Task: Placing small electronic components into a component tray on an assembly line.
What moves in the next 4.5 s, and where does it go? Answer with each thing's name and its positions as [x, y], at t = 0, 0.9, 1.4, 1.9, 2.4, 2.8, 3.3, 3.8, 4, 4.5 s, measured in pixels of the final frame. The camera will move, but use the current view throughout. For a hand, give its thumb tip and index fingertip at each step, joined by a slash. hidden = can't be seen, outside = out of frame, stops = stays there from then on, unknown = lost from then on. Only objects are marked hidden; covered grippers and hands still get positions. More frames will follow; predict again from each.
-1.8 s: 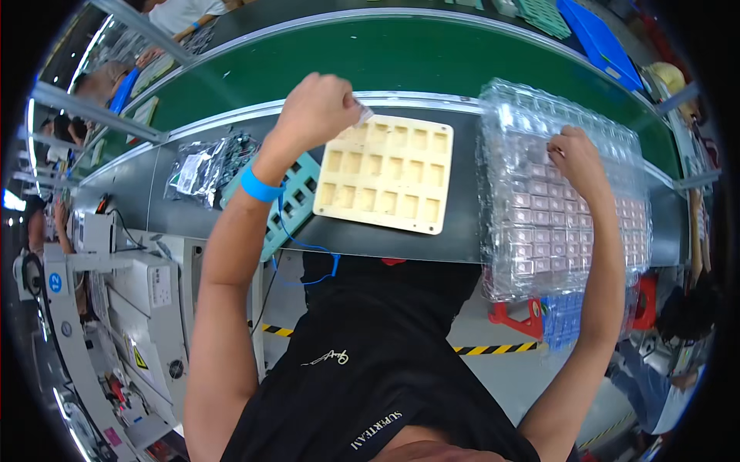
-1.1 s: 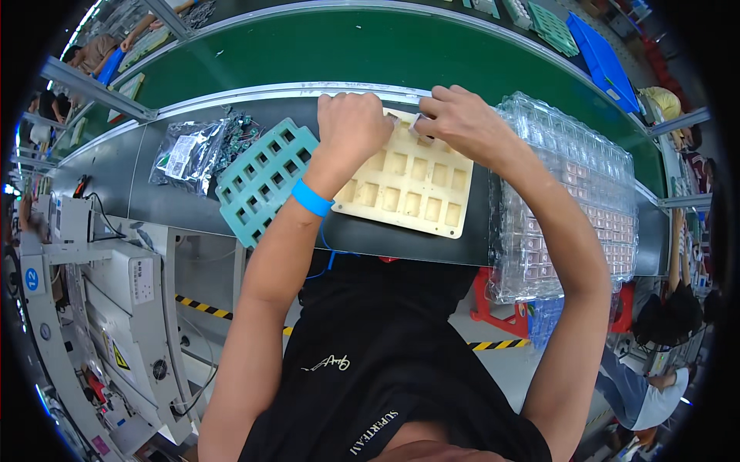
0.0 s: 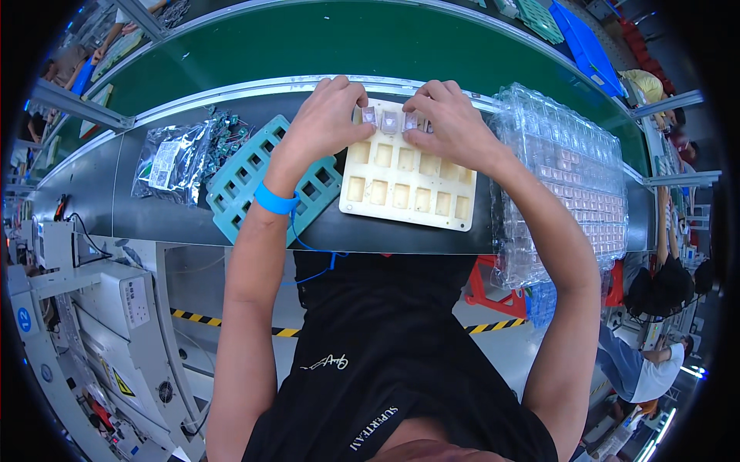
small pink component: [369, 115] [389, 119] stops
small pink component: [413, 122] [433, 125] stops
small pink component: hidden hidden [369, 114] [354, 111] hidden hidden hidden hidden hidden hidden
small pink component: hidden hidden hidden hidden hidden hidden hidden [474, 81] [427, 87] hidden
left hand: [364, 125]/[357, 105] [383, 128]/[384, 103] [366, 121]/[365, 104] [352, 121]/[355, 101] [541, 172]/[550, 155] [552, 146]/[544, 135] [549, 131]/[543, 123] [480, 72]/[472, 71] [432, 76]/[424, 76] [390, 93]/[383, 90]
right hand: [411, 135]/[412, 111] [433, 135]/[436, 114] [449, 140]/[447, 112] [562, 202]/[570, 184] [583, 182]/[583, 173] [554, 156]/[553, 150] [552, 138]/[552, 135] [555, 142]/[555, 137] [556, 145]/[556, 142] [554, 133]/[553, 125]

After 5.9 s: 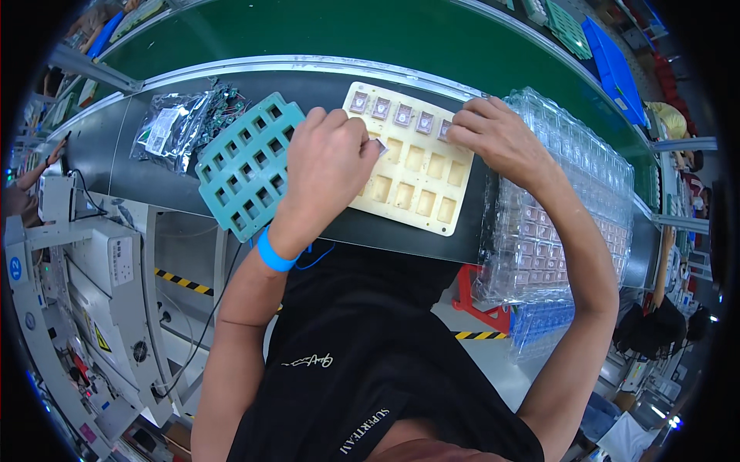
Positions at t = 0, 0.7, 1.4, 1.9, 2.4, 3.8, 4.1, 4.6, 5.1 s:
small pink component: [379, 146] [380, 132] [351, 130] [350, 134] [341, 130] [344, 136] stops
small pink component: hidden hidden hidden hidden hidden hidden hidden [424, 137] [427, 155]
left hand: [366, 142]/[355, 146] [371, 131]/[357, 133] [347, 134]/[339, 138] [355, 149]/[348, 145] [332, 143]/[331, 139] [543, 185]/[539, 174] [554, 184]/[547, 177] [420, 129]/[404, 126] [417, 151]/[404, 148]
right hand: [465, 139]/[454, 134] [457, 150]/[458, 123] [401, 156]/[402, 140] [402, 166]/[407, 149] unknown

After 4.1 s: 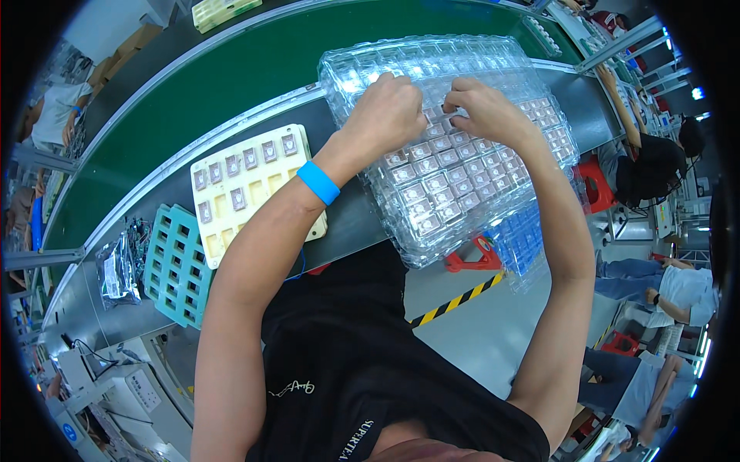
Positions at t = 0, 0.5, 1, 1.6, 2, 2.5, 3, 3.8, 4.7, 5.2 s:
small pink component: hidden [252, 172] [277, 179] [261, 189] stops
left hand: [415, 112]/[407, 110] [242, 169]/[234, 174] [266, 181]/[258, 185] [250, 191]/[245, 180] [261, 199]/[255, 180] [199, 195]/[198, 187] [213, 211]/[210, 201] [219, 217]/[215, 193] [242, 202]/[245, 171] [396, 151]/[392, 145]
right hand: [458, 118]/[453, 111] [452, 101]/[453, 97] [311, 164]/[304, 166] [289, 188]/[277, 165] [301, 171]/[292, 146] [435, 104]/[431, 99] [248, 181]/[237, 187] [488, 103]/[483, 94] [468, 115]/[463, 108] [440, 101]/[438, 95]

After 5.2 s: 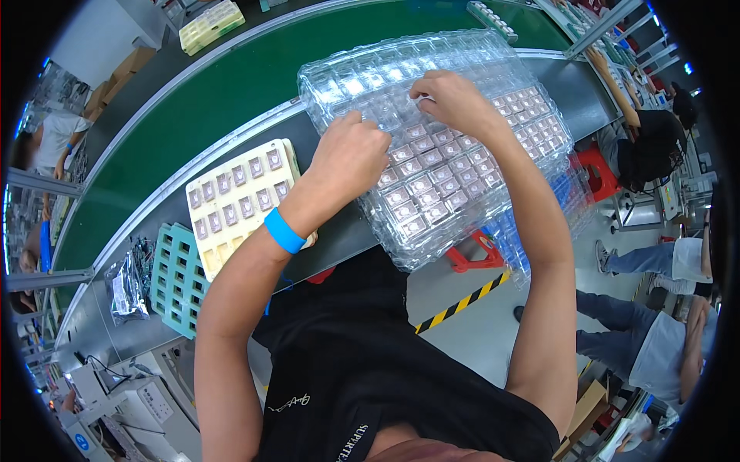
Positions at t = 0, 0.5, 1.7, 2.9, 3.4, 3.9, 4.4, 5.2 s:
left hand: [379, 157]/[375, 152] [386, 146]/[385, 145] [370, 154]/[363, 152] [223, 250]/[219, 253] [226, 262]/[216, 256] [240, 256]/[228, 237] [240, 258]/[226, 238] [216, 270]/[208, 246]
right hand: [421, 102]/[420, 96] [423, 135]/[422, 132] [410, 130]/[411, 128] [253, 238]/[245, 237] [259, 250]/[251, 236] [259, 250]/[247, 234] [261, 254]/[245, 236] [327, 167]/[324, 144]

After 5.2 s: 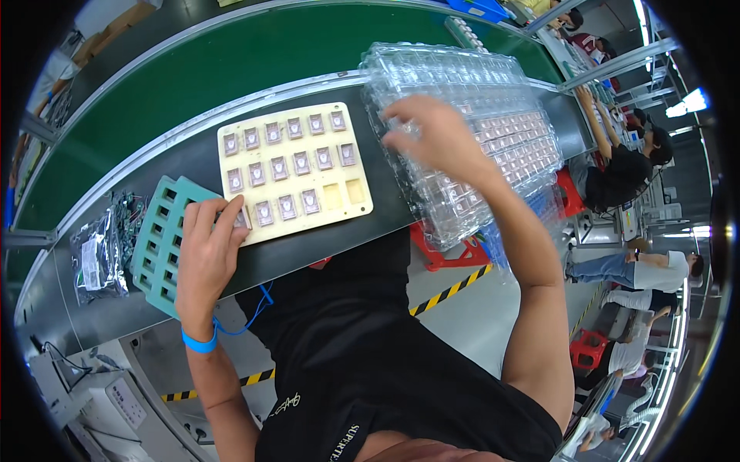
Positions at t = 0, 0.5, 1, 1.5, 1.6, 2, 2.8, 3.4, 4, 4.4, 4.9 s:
small pink component: hidden [481, 94] [339, 196] stops
small pink component: hidden hidden hidden hidden hidden [484, 133] [360, 189] stops
left hand: [240, 231]/[239, 200] [259, 231]/[252, 194] [320, 220]/[321, 190] [330, 208]/[335, 185] [329, 209]/[335, 184] [311, 212]/[312, 183] [295, 212]/[294, 192] [283, 216]/[284, 198] [301, 215]/[308, 197] [402, 223]/[413, 205] [425, 210]/[432, 196]
right hand: [392, 140]/[391, 118] [478, 96]/[474, 91] [363, 188]/[344, 185] [497, 125]/[492, 118] [496, 130]/[494, 123] [491, 128]/[486, 125] [376, 183]/[364, 164] [365, 175]/[356, 151] [350, 164]/[352, 144] [466, 139]/[465, 134] [452, 149]/[452, 148]

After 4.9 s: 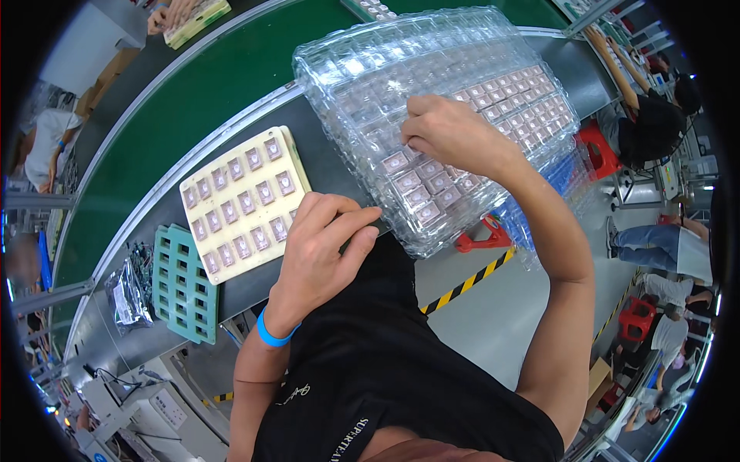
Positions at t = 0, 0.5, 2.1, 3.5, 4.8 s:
green slotted cover plate: [185, 283] [185, 283] [129, 244] [272, 190] [267, 194]
left hand: [370, 231]/[373, 214] [327, 256]/[325, 240] [117, 326]/[116, 306] [206, 260]/[214, 248] [206, 256]/[215, 250]
right hand: [413, 140]/[415, 139] [430, 136]/[419, 129] [245, 318]/[224, 290] [322, 129]/[321, 121] [312, 143]/[312, 132]

